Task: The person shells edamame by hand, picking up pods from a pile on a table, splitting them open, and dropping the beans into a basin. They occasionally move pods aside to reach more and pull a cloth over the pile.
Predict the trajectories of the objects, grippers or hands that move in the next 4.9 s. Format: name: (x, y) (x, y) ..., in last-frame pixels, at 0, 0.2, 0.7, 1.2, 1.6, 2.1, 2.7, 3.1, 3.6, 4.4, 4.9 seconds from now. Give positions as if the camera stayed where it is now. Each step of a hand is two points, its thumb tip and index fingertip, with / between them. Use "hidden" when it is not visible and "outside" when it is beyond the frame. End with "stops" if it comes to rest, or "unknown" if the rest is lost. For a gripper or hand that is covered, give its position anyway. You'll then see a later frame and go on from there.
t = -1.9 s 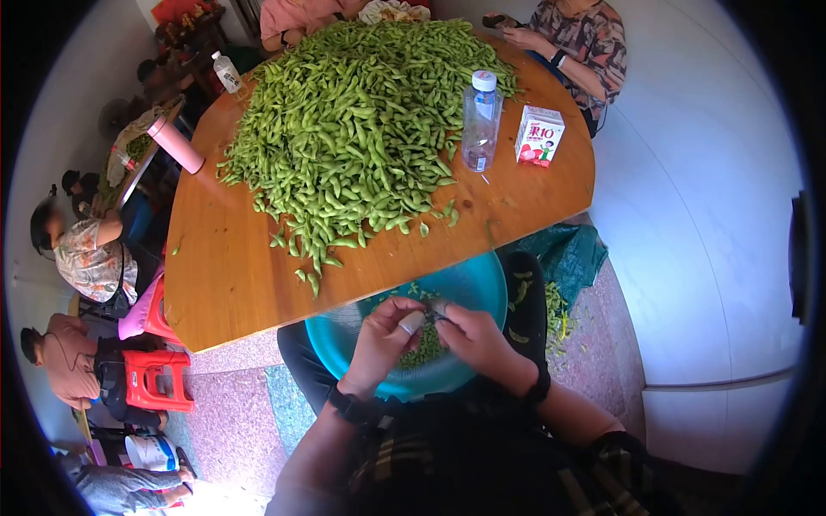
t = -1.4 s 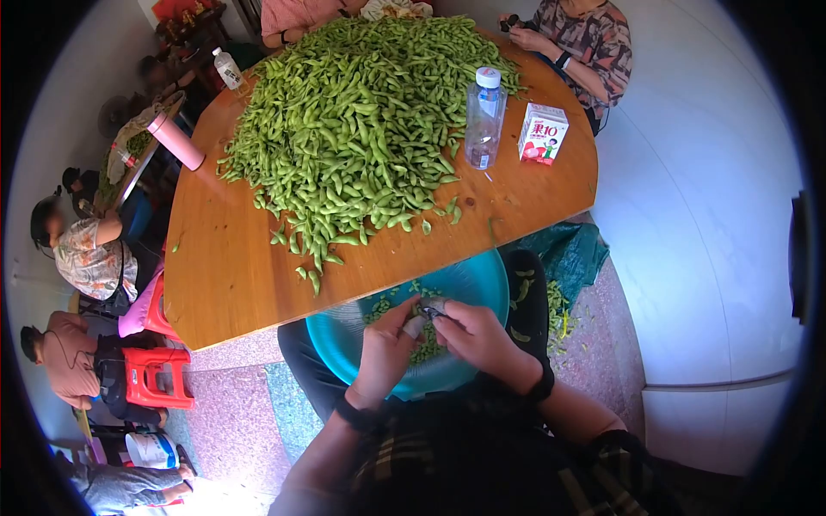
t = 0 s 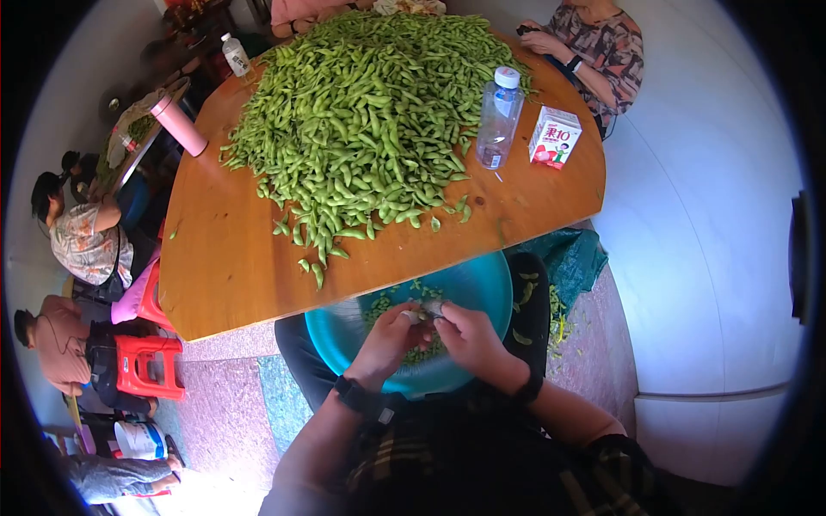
small knife with teal handle: (438, 316) (440, 315) (567, 290) (557, 311) (502, 265) (471, 273) (450, 263) (435, 251) (429, 285) (436, 313) (443, 316)
green edamame pod: hidden hidden hidden hidden hidden hidden hidden hidden (414, 284) (426, 310) (425, 302)
left hand: (413, 312)/(429, 310) (419, 319)/(433, 318) (400, 290)/(405, 283) (330, 177)/(321, 153) (350, 210)/(344, 184) (337, 219)/(342, 201) (322, 196)/(323, 191) (328, 201)/(332, 181) (402, 295)/(410, 266) (419, 319)/(427, 298) (412, 316)/(418, 294)
right hand: (438, 322)/(432, 316) (440, 319)/(434, 312) (564, 289)/(559, 278) (554, 310)/(554, 314) (501, 267)/(490, 255) (468, 283)/(462, 269) (451, 273)/(440, 256) (438, 265)/(432, 256) (429, 296)/(433, 310) (436, 321)/(435, 329) (440, 309)/(435, 313)

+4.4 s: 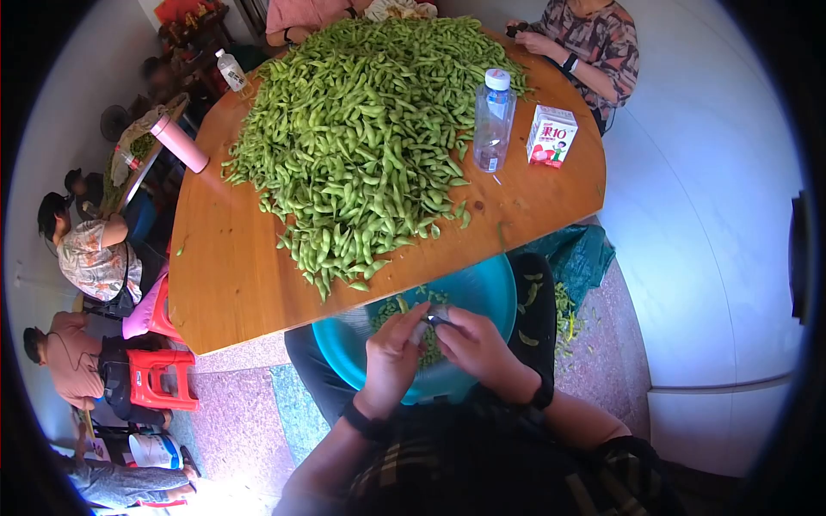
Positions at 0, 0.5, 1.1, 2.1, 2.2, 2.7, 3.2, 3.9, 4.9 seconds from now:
small knife with teal handle: (438, 320) (445, 323) (434, 325) (437, 325) (436, 327) (453, 310) (445, 322) (447, 326) (447, 332)
green edamame pod: (429, 317) (428, 309) (424, 319) (428, 320) (428, 322) (430, 301) (436, 294) (436, 330) (438, 335)
left hand: (421, 327)/(429, 306) (415, 324)/(421, 301) (419, 331)/(418, 302) (414, 328)/(426, 310) (413, 327)/(424, 312) (427, 330)/(433, 324) (424, 329)/(426, 315) (421, 331)/(421, 320) (428, 332)/(433, 332)
right hand: (437, 328)/(437, 336) (443, 316)/(437, 320) (431, 334)/(440, 343) (440, 332)/(437, 326) (440, 333)/(438, 328) (447, 313)/(445, 317) (444, 329)/(450, 341) (440, 330)/(439, 333) (441, 336)/(444, 335)

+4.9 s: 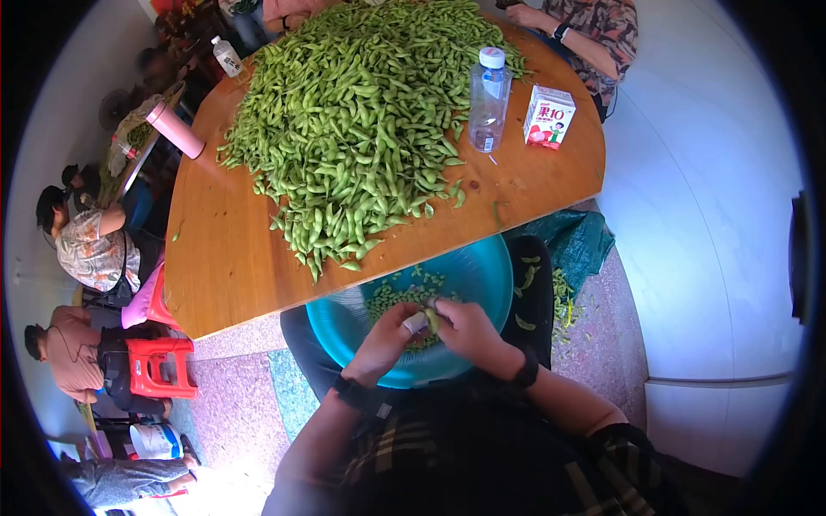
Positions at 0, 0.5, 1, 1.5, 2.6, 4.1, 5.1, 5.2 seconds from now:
small knife with teal handle: (440, 313) (454, 304) (522, 298) (432, 306) (437, 304) (432, 272) (439, 303) (437, 302)
green edamame pod: hidden hidden hidden hidden hidden (401, 274) (426, 295) (424, 294)
left hand: (421, 314)/(427, 314) (416, 331)/(422, 321) (358, 275)/(357, 258) (408, 303)/(418, 292) (409, 303)/(424, 295) (389, 282)/(393, 271) (418, 313)/(421, 286) (417, 312)/(420, 284)
right hand: (434, 318)/(437, 317) (448, 310)/(446, 309) (523, 308)/(513, 299) (433, 314)/(439, 330) (439, 312)/(434, 318) (433, 280)/(426, 280) (436, 307)/(428, 303) (437, 311)/(431, 312)

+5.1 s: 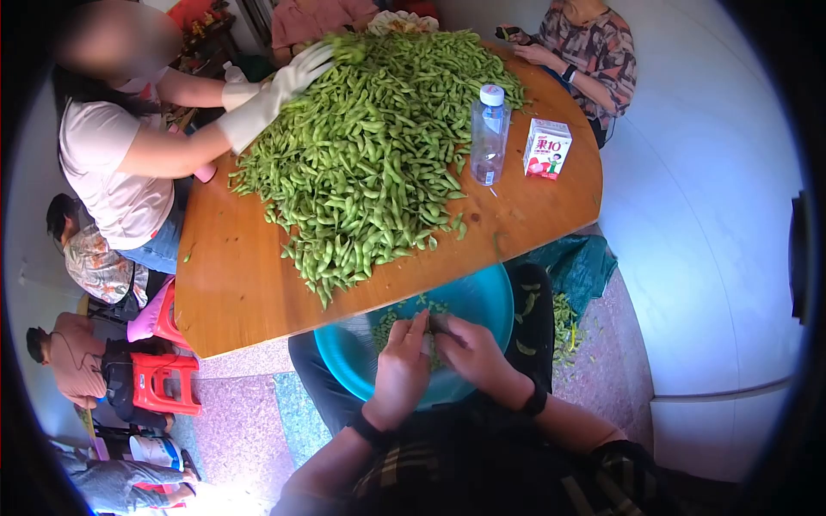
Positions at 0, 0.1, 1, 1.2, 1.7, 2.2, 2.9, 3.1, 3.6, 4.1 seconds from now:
small knife with teal handle: (441, 330) (440, 329) (443, 329) (441, 324) (437, 330) (587, 306) (456, 289) (412, 293) (433, 317) (447, 321)
green edamame pod: hidden hidden hidden hidden hidden hidden (338, 265) (391, 289) (416, 310) (435, 316)
left hand: (422, 340)/(425, 314) (421, 338)/(424, 312) (413, 334)/(428, 322) (417, 326)/(426, 316) (417, 329)/(423, 323) (321, 263)/(315, 257) (334, 272)/(335, 261) (384, 301)/(385, 285) (409, 322)/(410, 310) (426, 330)/(427, 315)
right hand: (439, 334)/(431, 330) (439, 337)/(434, 339) (440, 336)/(438, 340) (440, 327)/(443, 326) (437, 335)/(432, 326) (584, 308)/(580, 297) (459, 302)/(449, 290) (416, 305)/(409, 310) (434, 326)/(433, 334) (442, 331)/(440, 329)

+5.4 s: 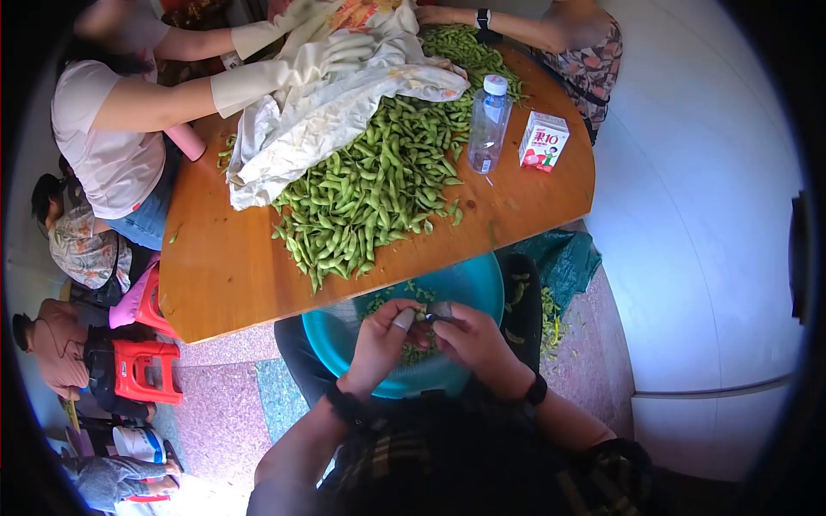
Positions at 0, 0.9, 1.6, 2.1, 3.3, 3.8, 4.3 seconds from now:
small knife with teal handle: (438, 317) (517, 304) (425, 301) (432, 308) (501, 287) (495, 303) (419, 306)
green edamame pod: hidden hidden (410, 290) (423, 303) (488, 283) hidden hidden
left hand: (409, 312)/(421, 309) (354, 259)/(345, 252) (409, 308)/(405, 284) (412, 314)/(413, 300) (404, 321)/(414, 309) (330, 262)/(330, 250) (397, 311)/(400, 281)
right hand: (438, 326)/(435, 326) (517, 306)/(520, 307) (424, 310)/(424, 320) (430, 316)/(422, 317) (497, 294)/(497, 290) (494, 308)/(490, 298) (420, 317)/(419, 325)

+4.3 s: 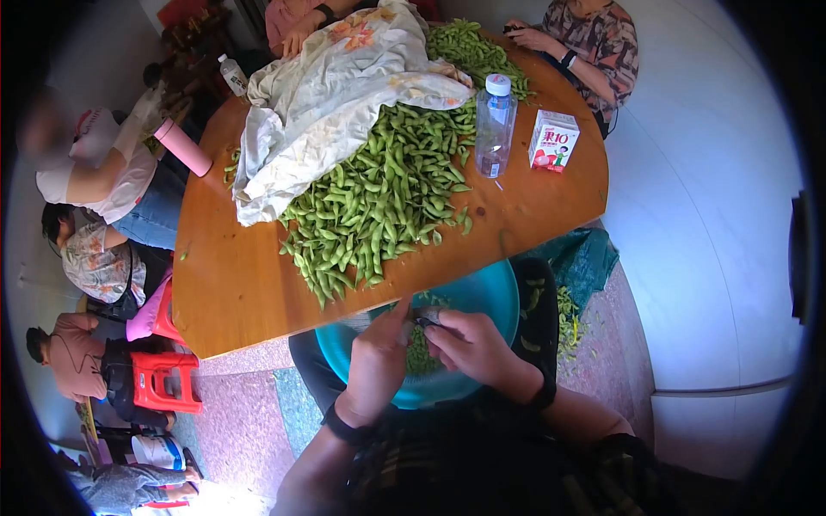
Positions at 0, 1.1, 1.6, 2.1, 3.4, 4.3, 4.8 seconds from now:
small knife with teal handle: (427, 322) (447, 328) (477, 318) (500, 322) (460, 334) (568, 312) (436, 304)
green edamame pod: (413, 315) (435, 327) (462, 314) hidden hidden hidden hidden
left hand: (405, 327)/(408, 297) (420, 330)/(432, 318) (422, 345)/(432, 339) (374, 284)/(372, 273) (443, 341)/(437, 327) (348, 261)/(341, 252) (407, 307)/(415, 292)
right hand: (428, 334)/(429, 341) (443, 333)/(447, 337) (474, 320)/(473, 313) (496, 328)/(488, 315) (455, 341)/(463, 346) (567, 315)/(571, 319) (439, 311)/(439, 326)

